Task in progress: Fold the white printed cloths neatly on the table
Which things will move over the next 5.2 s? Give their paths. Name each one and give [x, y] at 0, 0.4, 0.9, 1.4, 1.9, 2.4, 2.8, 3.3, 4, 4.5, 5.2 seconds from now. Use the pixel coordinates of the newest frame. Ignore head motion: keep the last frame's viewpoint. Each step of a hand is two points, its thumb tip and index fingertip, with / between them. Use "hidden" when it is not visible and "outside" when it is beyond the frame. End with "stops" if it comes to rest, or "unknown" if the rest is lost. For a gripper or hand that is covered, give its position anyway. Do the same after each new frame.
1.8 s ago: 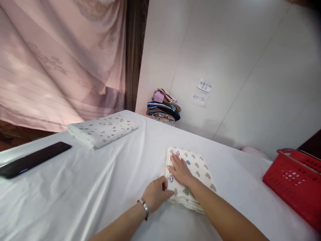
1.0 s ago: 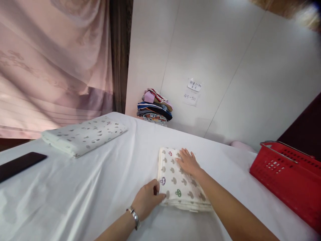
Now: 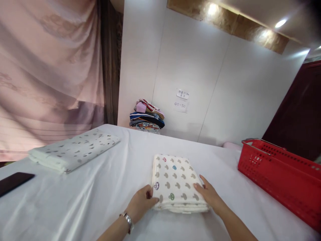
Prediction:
left hand: [155, 198]/[150, 199] [155, 193]/[153, 188] [170, 211]/[173, 191] [177, 210]/[177, 191] [175, 213]/[181, 195] [174, 215]/[181, 196] [178, 219]/[181, 197] [180, 223]/[180, 198] [158, 189]/[153, 194] [156, 193]/[149, 200] [158, 203]/[171, 194]
right hand: [195, 183]/[200, 176] [198, 189]/[202, 180] [200, 199]/[202, 185] [196, 211]/[191, 192] [199, 174]/[195, 172] [188, 162]/[189, 159] [176, 162]/[176, 154] [162, 168]/[162, 160] [187, 214]/[180, 199] [187, 217]/[180, 199] [188, 220]/[180, 201]

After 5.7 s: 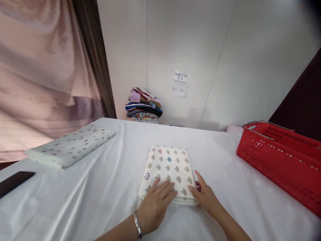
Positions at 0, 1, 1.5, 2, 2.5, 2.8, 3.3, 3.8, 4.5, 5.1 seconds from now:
white mushroom-print cloth: [169, 173] [170, 169] [188, 154] [174, 177] [178, 176] [177, 178] [175, 182] [175, 181] [174, 181] [172, 181]
left hand: [159, 204]/[178, 193] [167, 177]/[179, 161] [179, 132]/[180, 125] [159, 165]/[155, 158] unknown
right hand: [192, 185]/[195, 171] [200, 175]/[198, 168] [217, 173]/[205, 165] [197, 177]/[201, 169] [196, 177]/[200, 168] [196, 179]/[198, 169] [160, 157]/[155, 157] [158, 158]/[154, 161] [158, 161]/[155, 164] [153, 159]/[150, 162]

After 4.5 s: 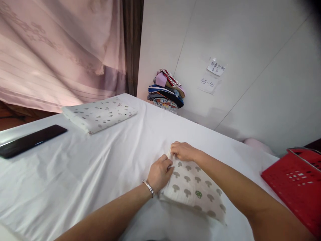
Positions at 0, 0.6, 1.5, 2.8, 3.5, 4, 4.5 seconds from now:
left hand: [171, 168]/[171, 170] [167, 167]/[164, 171] [165, 169]/[164, 167] [166, 170]/[166, 170] [167, 170]/[166, 169] [167, 170]/[166, 157] [167, 172]/[168, 150]
right hand: [177, 155]/[174, 158] [172, 151]/[169, 154] [171, 152]/[164, 153] [170, 144]/[174, 146] [173, 147]/[174, 148] [173, 144]/[174, 143] [170, 143]/[170, 139]

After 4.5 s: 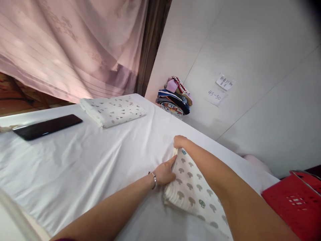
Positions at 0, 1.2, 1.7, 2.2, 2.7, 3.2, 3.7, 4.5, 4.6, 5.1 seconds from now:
left hand: [173, 176]/[175, 155] [173, 176]/[174, 156] [172, 159]/[171, 153] unknown
right hand: [176, 147]/[176, 144] [174, 149]/[172, 148] [177, 152]/[173, 146] [178, 153]/[174, 144] [178, 154]/[175, 144] [165, 180]/[165, 161] [151, 211]/[152, 193] [150, 214]/[147, 196] [150, 213]/[148, 195] [159, 224]/[153, 219]

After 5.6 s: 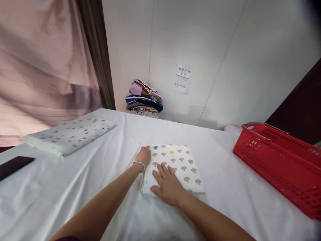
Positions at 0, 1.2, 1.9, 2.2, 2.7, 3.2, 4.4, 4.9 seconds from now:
white mushroom-print cloth: [172, 169] [170, 169] [170, 169] [170, 169] [170, 169] [181, 165] [185, 170] [185, 171]
right hand: [151, 189]/[153, 172] [179, 162]/[180, 154] [173, 156]/[175, 148] [177, 158]/[177, 151] [191, 177]/[196, 164] [198, 150]/[196, 145] [196, 166]/[199, 155] [194, 168]/[196, 160]

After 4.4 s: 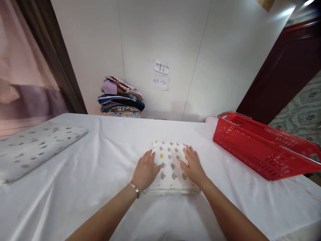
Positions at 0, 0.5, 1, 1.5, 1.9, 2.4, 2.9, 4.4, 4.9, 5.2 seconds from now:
white mushroom-print cloth: [172, 166] [172, 167] [172, 166] [160, 159] stops
left hand: [158, 166]/[155, 156] [162, 170]/[158, 158] [154, 164]/[147, 159] [142, 160]/[137, 155] [144, 162]/[140, 158] [144, 163]/[140, 161] [145, 164]/[140, 159] [151, 169]/[149, 160] [153, 184]/[156, 175] [153, 183]/[156, 180]
right hand: [181, 161]/[184, 149] [180, 163]/[182, 154] [186, 170]/[194, 161] [174, 160]/[178, 150] [163, 160]/[164, 148] [152, 153]/[153, 145] [141, 148]/[143, 141] [182, 171]/[183, 161] [183, 167]/[185, 160] [180, 168]/[184, 159]

